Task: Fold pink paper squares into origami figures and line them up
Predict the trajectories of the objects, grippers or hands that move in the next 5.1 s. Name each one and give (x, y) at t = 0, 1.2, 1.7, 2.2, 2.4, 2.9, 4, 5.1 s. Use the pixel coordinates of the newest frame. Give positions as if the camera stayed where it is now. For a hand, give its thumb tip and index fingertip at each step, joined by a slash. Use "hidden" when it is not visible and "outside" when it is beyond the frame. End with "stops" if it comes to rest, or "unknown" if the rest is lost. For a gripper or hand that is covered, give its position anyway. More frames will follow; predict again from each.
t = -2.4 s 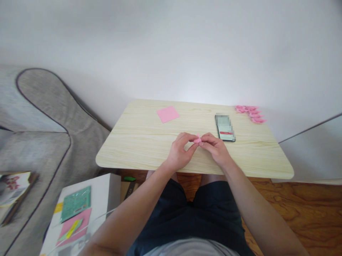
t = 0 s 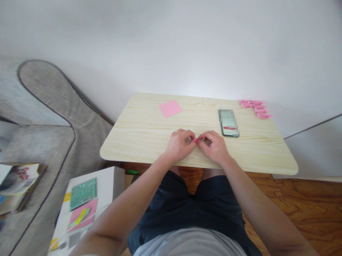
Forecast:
pink origami figure: (197, 142) (196, 141) (199, 150) (199, 149) stops
left hand: (195, 140)/(195, 141) (189, 144)/(193, 145) (190, 143)/(195, 142) (199, 150)/(196, 145) (198, 148)/(196, 143) (193, 148)/(197, 148) stops
right hand: (199, 141)/(198, 141) (200, 138)/(200, 139) (204, 142)/(203, 139) (202, 149)/(203, 147) (203, 148)/(203, 146) (205, 149)/(202, 150) (201, 150)/(199, 148) (198, 148)/(199, 149)

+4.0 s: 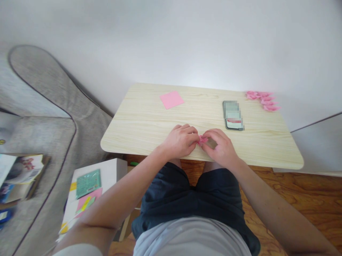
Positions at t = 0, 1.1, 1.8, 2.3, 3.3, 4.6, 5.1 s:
right hand: (203, 143)/(201, 140) (201, 141)/(201, 142) (203, 140)/(202, 140) (202, 139)/(202, 139) (200, 138)/(200, 139) (200, 138)/(202, 139) (204, 134)/(201, 135)

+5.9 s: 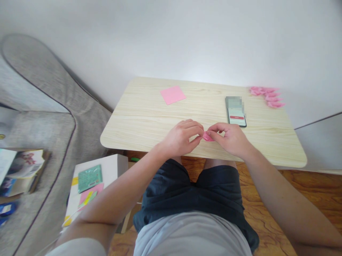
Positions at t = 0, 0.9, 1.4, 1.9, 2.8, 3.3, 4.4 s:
pink origami figure: (208, 136) (206, 133) (207, 134) (207, 135) (203, 129) (200, 127) (200, 107)
left hand: (201, 137)/(206, 139) (205, 135)/(204, 134) (208, 135)/(204, 134) (207, 136)/(200, 135) (202, 132)/(200, 135) (198, 128)/(195, 131) (199, 104)/(200, 105)
right hand: (208, 132)/(207, 135) (210, 137)/(210, 136) (210, 136)/(212, 136) (208, 135)/(216, 137) (205, 131)/(205, 130) (202, 127)/(204, 131) (200, 111)/(202, 117)

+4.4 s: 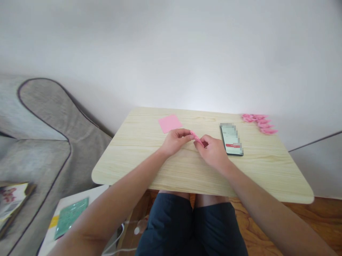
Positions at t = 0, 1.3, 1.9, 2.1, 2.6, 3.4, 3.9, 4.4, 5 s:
left hand: (195, 137)/(196, 136) (198, 139)/(197, 139) (196, 138)/(196, 135) (195, 135)/(194, 133) (193, 131)/(193, 133) (194, 143)/(197, 144) (194, 144)/(195, 144) (191, 142)/(194, 143) (190, 142)/(193, 143)
right hand: (196, 142)/(199, 147) (199, 132)/(199, 134) (201, 131)/(201, 135) (202, 130)/(202, 134) (199, 135)/(199, 136) (200, 142)/(201, 145) stops

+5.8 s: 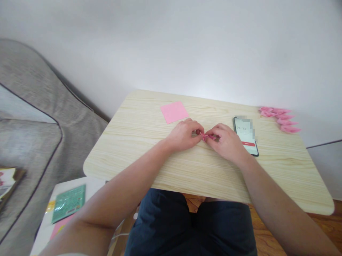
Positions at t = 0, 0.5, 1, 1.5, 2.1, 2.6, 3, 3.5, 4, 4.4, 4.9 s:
pink origami figure: (205, 136) (206, 137) (206, 136) (207, 133) (209, 130) (229, 129) (270, 120) (271, 118) (275, 121) (270, 120) (270, 121)
left hand: (201, 136)/(203, 135) (200, 135)/(202, 136) (199, 135)/(201, 136) (198, 132)/(201, 134) (198, 131)/(203, 132) (201, 134)/(207, 122) (201, 135)/(205, 130) stops
right hand: (205, 137)/(205, 137) (206, 139)/(205, 137) (205, 139)/(205, 138) (215, 134)/(213, 133) (218, 132)/(217, 128) (243, 134)/(240, 133) (283, 121)/(273, 121) (282, 120)/(276, 118) (275, 121)/(272, 116) (268, 120)/(266, 117) (274, 112)/(266, 111)

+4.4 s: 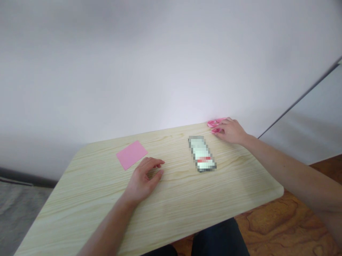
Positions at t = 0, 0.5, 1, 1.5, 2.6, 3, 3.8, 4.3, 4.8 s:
left hand: (161, 171)/(163, 165) (161, 171)/(163, 165) (161, 171)/(163, 166) (136, 157)/(134, 149) (123, 156)/(117, 141) (122, 155)/(120, 149) (122, 155)/(125, 153) stops
right hand: (214, 132)/(214, 130) (217, 124)/(213, 125) (223, 122)/(218, 124) (177, 162)/(171, 159) (137, 169)/(138, 159) (129, 163)/(130, 160) (122, 160)/(129, 161) (122, 161)/(128, 161) (124, 162)/(127, 162)

